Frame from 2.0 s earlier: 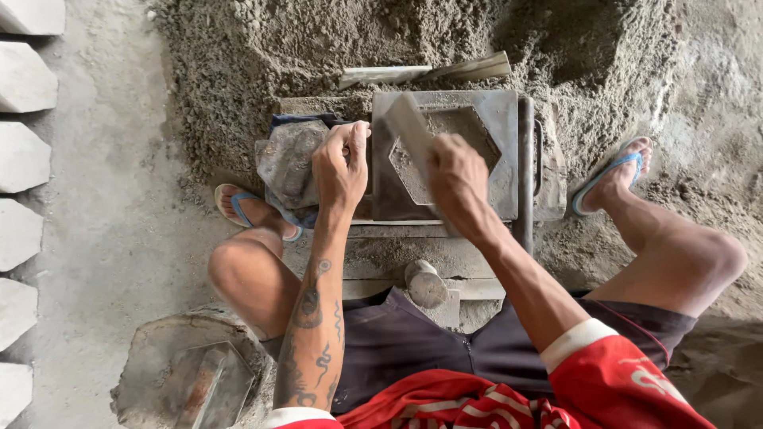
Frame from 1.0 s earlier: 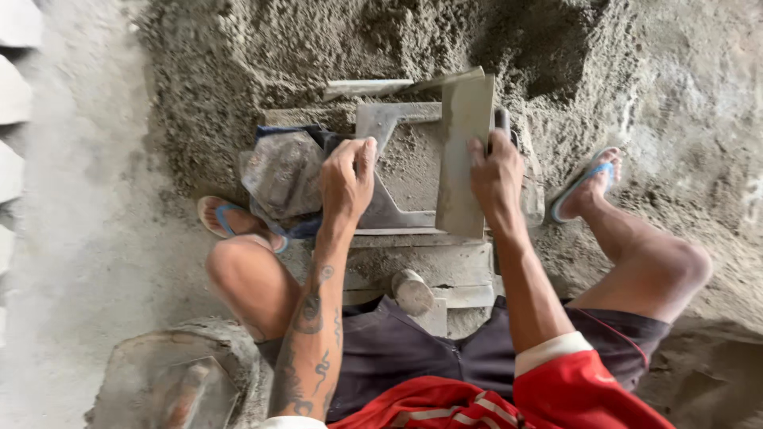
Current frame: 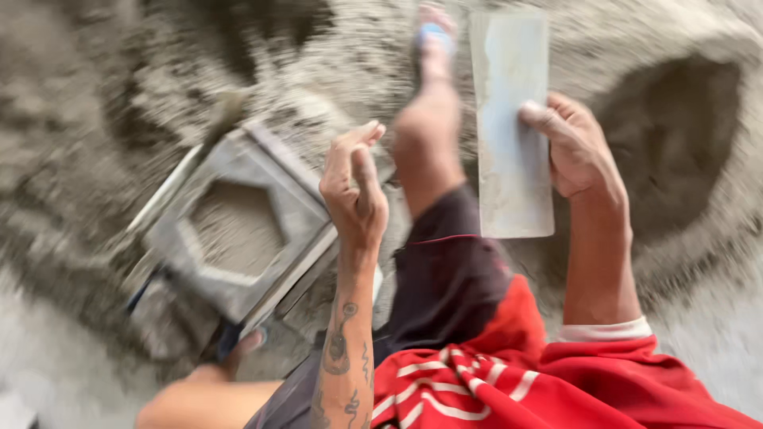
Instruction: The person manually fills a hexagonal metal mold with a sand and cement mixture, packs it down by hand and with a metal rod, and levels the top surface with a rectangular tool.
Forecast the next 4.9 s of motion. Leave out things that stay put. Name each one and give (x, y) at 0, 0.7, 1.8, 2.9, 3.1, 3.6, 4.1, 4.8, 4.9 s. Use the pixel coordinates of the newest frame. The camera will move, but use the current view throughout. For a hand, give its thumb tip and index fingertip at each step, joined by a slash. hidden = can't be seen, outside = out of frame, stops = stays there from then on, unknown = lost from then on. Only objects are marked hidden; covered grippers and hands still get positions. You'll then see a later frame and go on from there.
flat rectangular scraper: (513, 124) (562, 231) (598, 210) (225, 209) (224, 173) (186, 273) (226, 217) (220, 205) (206, 181)
left hand: (363, 151)/(380, 130) (554, 185)/(536, 196) (583, 155)/(570, 156) (191, 248)/(170, 227) (197, 245)/(172, 229) (127, 305)/(106, 271) (141, 296)/(129, 261) (158, 265)/(152, 234) (149, 272)/(152, 242)
right hand: (520, 114)/(522, 117) (556, 237)/(552, 242) (589, 225)/(593, 221) (260, 218)/(248, 199) (256, 184)/(248, 166) (208, 267)/(235, 249) (240, 223)/(279, 216) (239, 204)/(271, 211) (230, 181)/(254, 188)

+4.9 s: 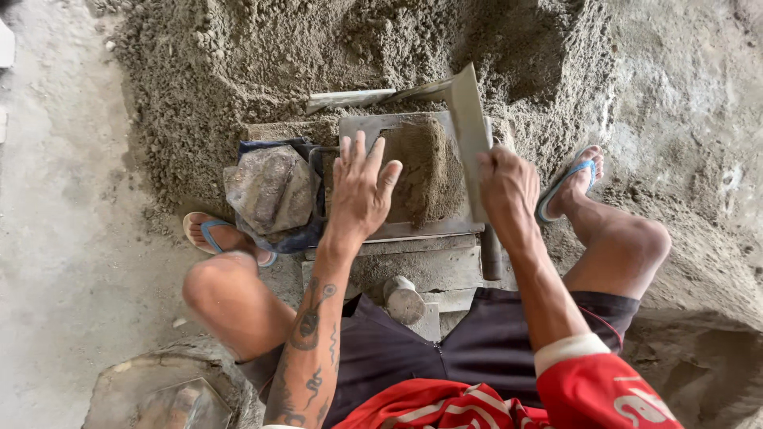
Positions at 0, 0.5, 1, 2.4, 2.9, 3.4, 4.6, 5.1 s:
flat rectangular scraper: (472, 141) (445, 144) (492, 172) (708, 305) (644, 377) (643, 379) hidden hidden
left hand: (400, 164)/(383, 140) (336, 138)/(333, 108) (391, 162)/(383, 129) outside (654, 322)/(621, 309) (646, 322)/(610, 311) (356, 167)/(330, 153) (377, 164)/(349, 131)
right hand: (478, 155)/(481, 173) (465, 173)/(454, 176) (501, 184)/(502, 202) (691, 326)/(670, 348) (650, 389)/(632, 389) (609, 368)/(578, 343) (527, 170)/(509, 152) (433, 163)/(465, 137)

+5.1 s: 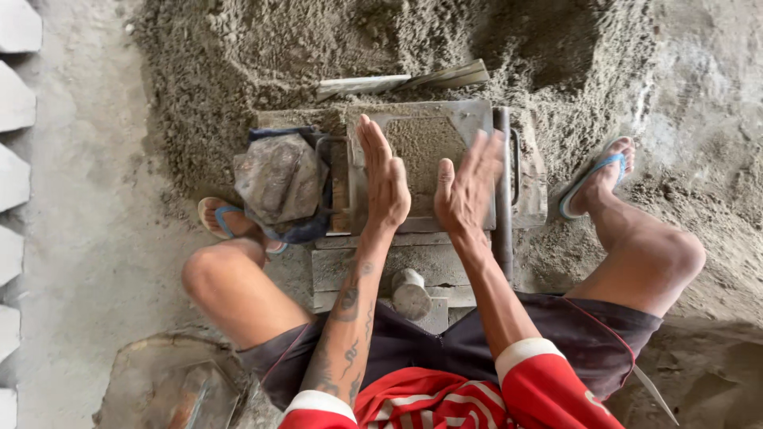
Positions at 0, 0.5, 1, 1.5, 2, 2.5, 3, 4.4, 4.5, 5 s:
hexagonal press lid with handle: (280, 179) (280, 179) (280, 179) (277, 173) (272, 172) (322, 147) (430, 165) (420, 170) stops
metal rod: (502, 193) (502, 193) (502, 193) (502, 193) (502, 193) (502, 193) (502, 193) (502, 196) (506, 195) (423, 199)
left hand: (396, 156)/(368, 122) (372, 155)/(359, 115) (416, 188)/(409, 120) (284, 175)/(254, 163) (280, 192)/(255, 170) (332, 164)/(313, 132) (407, 176)/(431, 154) (395, 191)/(380, 137) (397, 191)/(382, 137) (392, 191)/(378, 144)
right hand: (454, 155)/(490, 128) (478, 140)/(486, 102) (475, 148)/(445, 130) (287, 165)/(267, 152) (302, 166)/(273, 159) (341, 163)/(328, 129) (442, 187)/(442, 153) (508, 204)/(503, 230) (514, 200)/(494, 237) (429, 210)/(424, 253)

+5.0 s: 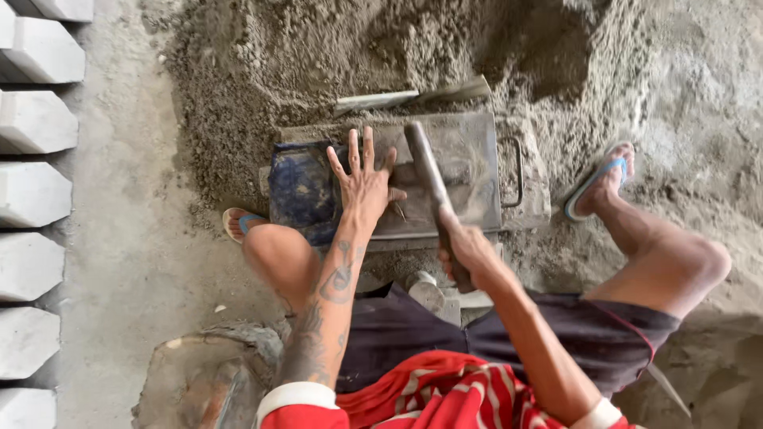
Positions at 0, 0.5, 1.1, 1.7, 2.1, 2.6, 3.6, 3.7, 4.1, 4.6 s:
metal rod: (438, 205) (482, 122) (512, 131) (465, 208) (458, 160) (432, 218) (483, 289) (489, 288) (468, 206) (429, 190)
left hand: (408, 200)/(394, 156) (411, 203)/(395, 157) (412, 207)/(394, 160) (411, 204)/(395, 156) (415, 205)/(395, 158) (416, 202)/(393, 157) (417, 214)/(391, 160) stops
right hand: (444, 214)/(441, 255) (495, 160)/(470, 209) (494, 197)/(472, 246) (469, 208)/(461, 251) (457, 209)/(444, 244) (438, 222)/(438, 259) (487, 302)/(490, 345) (491, 291)/(493, 336) (470, 204)/(458, 245) (434, 226)/(435, 259)

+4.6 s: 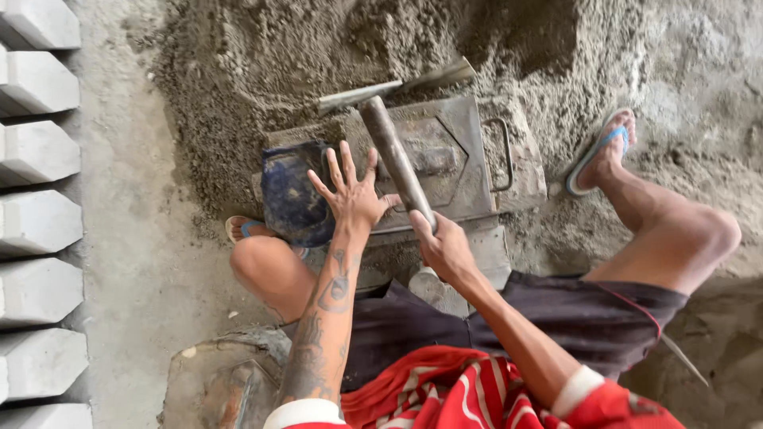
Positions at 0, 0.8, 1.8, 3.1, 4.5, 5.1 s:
square metal mold with hexagonal cavity: (422, 164) (422, 164) (416, 165) (437, 290) (423, 268) (423, 268)
hexagonal press lid with handle: (420, 161) (420, 161) (416, 163) (437, 299) (432, 290) (433, 293)
metal rod: (403, 176) (546, 189) (535, 176) stops
left hand: (401, 200)/(372, 153) (400, 200)/(371, 153) (318, 148)/(324, 155) (346, 272)/(352, 283) (425, 301)/(429, 282) (419, 303)/(428, 283)
right hand: (413, 212)/(418, 245) (552, 186)/(533, 223) (486, 110)/(483, 123) (505, 239)/(506, 244) (450, 310)/(438, 282) (448, 310)/(439, 283)

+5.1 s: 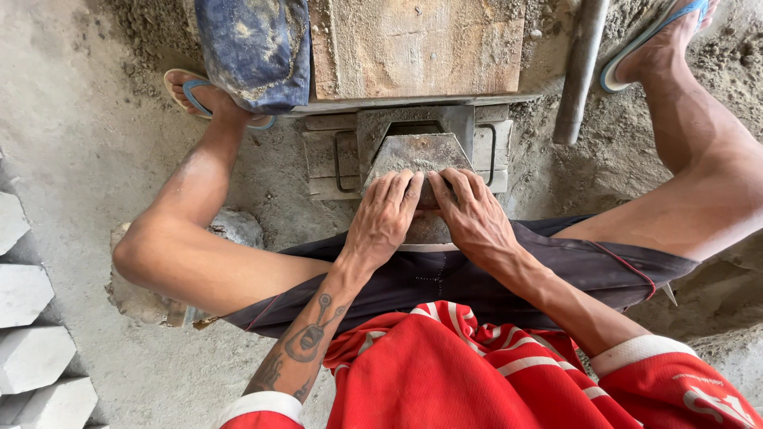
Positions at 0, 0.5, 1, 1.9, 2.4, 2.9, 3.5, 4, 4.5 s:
hexagonal press lid with handle: (423, 188) (424, 188) (421, 184) (227, 23) (245, 16) stops
left hand: (405, 199)/(420, 175) (405, 200)/(421, 174) (406, 196)/(420, 170) (276, 49)/(226, 16) (368, 24)/outside (450, 121)/(487, 38) (501, 186)/(526, 60) (302, 129)/(333, 49) (304, 136)/(339, 124)
right hand: (438, 210)/(433, 177) (435, 208)/(433, 175) (435, 204)/(431, 172) (259, 20)/outside (435, 40)/(382, 42) (516, 55)/outside (540, 82)/(508, 3) (595, 129)/(534, 59) (534, 137)/(488, 134)

